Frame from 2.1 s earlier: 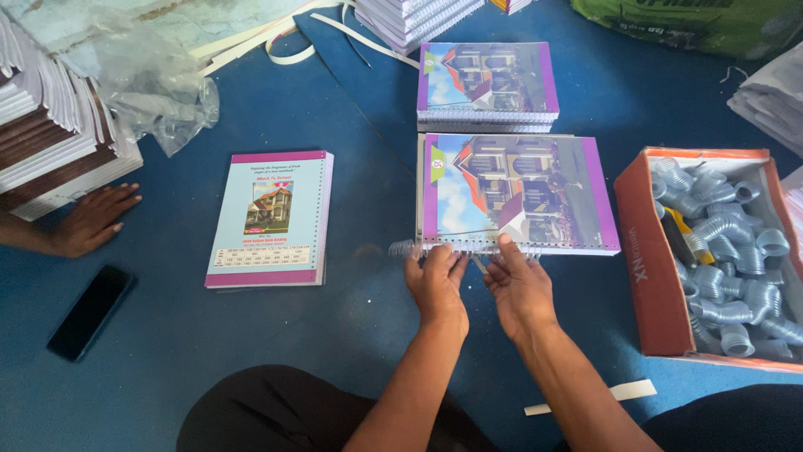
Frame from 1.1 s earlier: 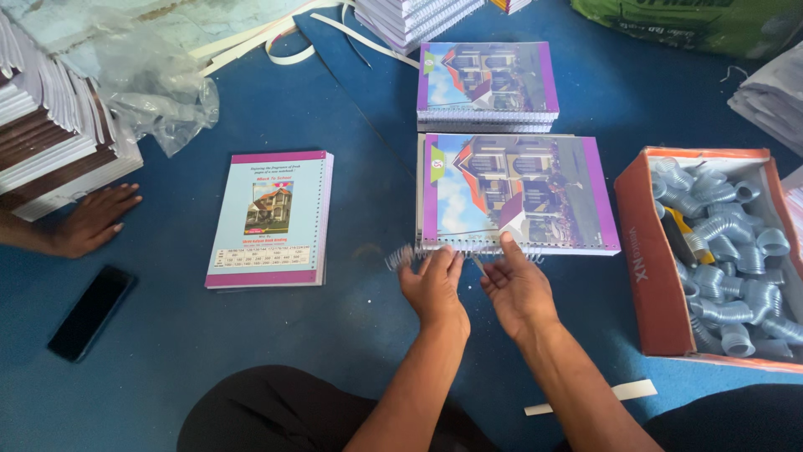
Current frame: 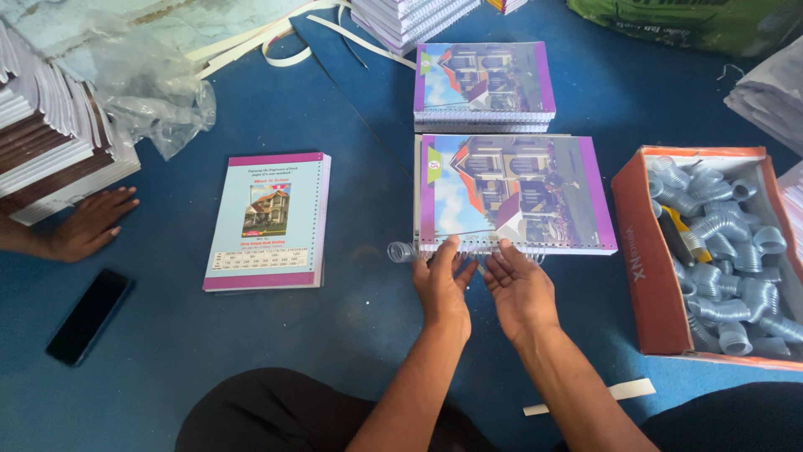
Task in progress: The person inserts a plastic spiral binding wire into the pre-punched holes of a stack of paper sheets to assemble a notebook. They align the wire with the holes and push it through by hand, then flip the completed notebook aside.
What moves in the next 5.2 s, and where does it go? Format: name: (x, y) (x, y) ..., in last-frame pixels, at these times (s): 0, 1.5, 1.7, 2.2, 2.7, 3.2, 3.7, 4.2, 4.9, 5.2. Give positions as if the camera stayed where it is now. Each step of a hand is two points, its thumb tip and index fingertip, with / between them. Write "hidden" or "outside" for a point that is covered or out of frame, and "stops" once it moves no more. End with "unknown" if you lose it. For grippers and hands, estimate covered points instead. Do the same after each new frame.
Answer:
left hand: (453, 241)/(441, 236) (455, 242)/(438, 241) (456, 242)/(439, 239) (446, 244)/(435, 238) (449, 240)/(431, 244) (478, 249)/(457, 236) (452, 242)/(456, 242) (439, 236)/(436, 245) (457, 243)/(451, 243) (450, 238)/(446, 239)
right hand: (508, 242)/(501, 245) (544, 256)/(541, 258) (546, 254)/(544, 257) (547, 236)/(526, 256) (507, 249)/(501, 240) (508, 238)/(499, 247) (494, 243)/(493, 244) (545, 239)/(521, 243) (525, 236)/(510, 243) (493, 249)/(500, 239)

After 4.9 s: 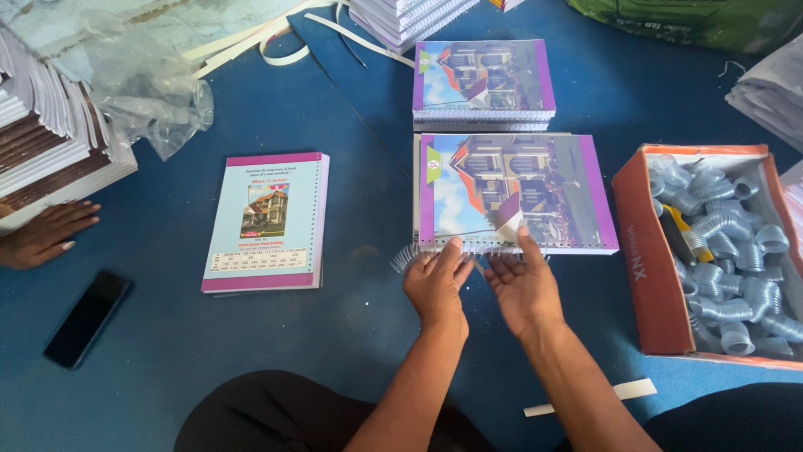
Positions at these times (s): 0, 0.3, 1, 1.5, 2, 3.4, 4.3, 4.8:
right hand: (525, 236)/(509, 242) (493, 248)/(499, 239) (505, 248)/(505, 241) (516, 244)/(506, 245) (515, 238)/(516, 252) (550, 244)/(529, 249) (521, 244)/(517, 245) (508, 252)/(503, 244)

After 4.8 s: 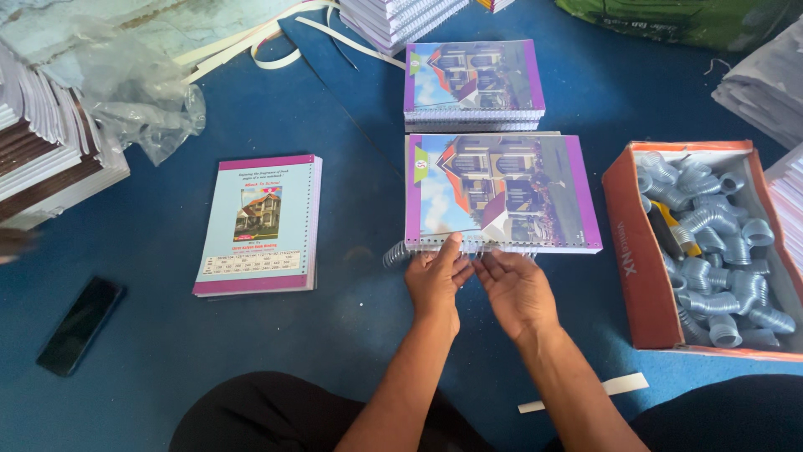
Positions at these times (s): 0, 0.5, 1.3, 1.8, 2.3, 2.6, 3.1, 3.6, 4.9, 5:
left hand: (456, 237)/(453, 238) (444, 246)/(440, 238) (317, 245)/(291, 233) (299, 241)/(289, 227) (288, 248)/(283, 218) (295, 252)/(283, 216) stops
right hand: (499, 250)/(495, 243) (507, 233)/(497, 249) (504, 238)/(494, 246) stops

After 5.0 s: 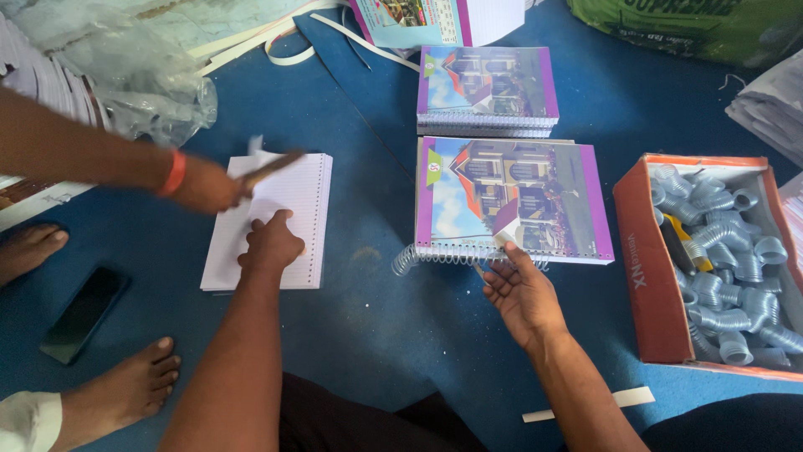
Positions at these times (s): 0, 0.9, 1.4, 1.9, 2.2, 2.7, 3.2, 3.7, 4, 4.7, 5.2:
left hand: (299, 249)/(287, 212) (303, 236)/(299, 188) (302, 246)/(294, 229) (322, 232)/(315, 218) (354, 223)/(341, 203) (388, 213)/(376, 198) (470, 230)/(461, 250) (457, 246)/(461, 255) (456, 246)/(455, 244) stops
right hand: (510, 245)/(496, 257) (509, 246)/(496, 257) (511, 248)/(498, 258) (516, 248)/(501, 253) (528, 248)/(517, 250) (534, 252)/(520, 249) (545, 258)/(528, 253) (538, 254)/(532, 254) (543, 249)/(528, 256) (547, 257)/(529, 251) (548, 257)/(530, 253)

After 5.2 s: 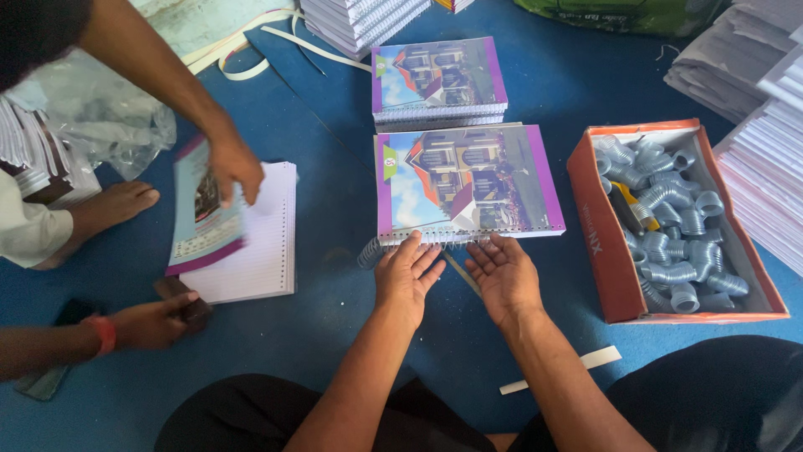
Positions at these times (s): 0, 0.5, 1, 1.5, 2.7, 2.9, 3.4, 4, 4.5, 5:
right hand: (503, 238)/(488, 235) (511, 234)/(490, 231) (497, 237)/(484, 233) (492, 232)/(491, 241) (508, 242)/(506, 243) (510, 242)/(507, 243) (511, 236)/(511, 240) (512, 229)/(495, 234) (516, 236)/(497, 239) (512, 239)/(512, 240)

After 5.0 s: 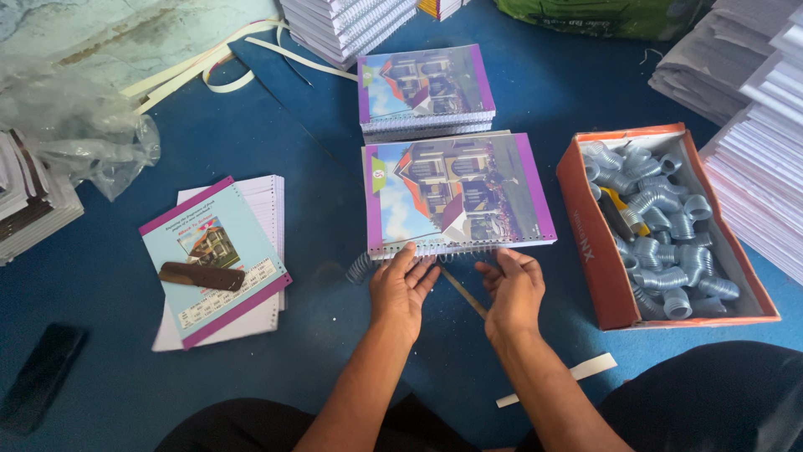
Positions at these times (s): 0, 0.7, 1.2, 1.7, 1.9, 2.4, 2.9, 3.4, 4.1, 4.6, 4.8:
left hand: (410, 246)/(413, 242) (411, 248)/(415, 245) (411, 247)/(414, 245) (412, 246)/(415, 243) (413, 246)/(416, 242) (411, 247)/(414, 243) (392, 246)/(400, 244) (387, 234)/(399, 246) (407, 245)/(406, 242) (426, 253)/(419, 240) (426, 248)/(420, 242)
right hand: (504, 250)/(504, 251) (504, 248)/(498, 247) (505, 249)/(498, 245) (506, 244)/(502, 246) (507, 240)/(500, 243) (503, 235)/(490, 243) (505, 233)/(493, 246) (505, 246)/(498, 250) (504, 238)/(495, 247) (506, 225)/(487, 253) (491, 234)/(478, 235)

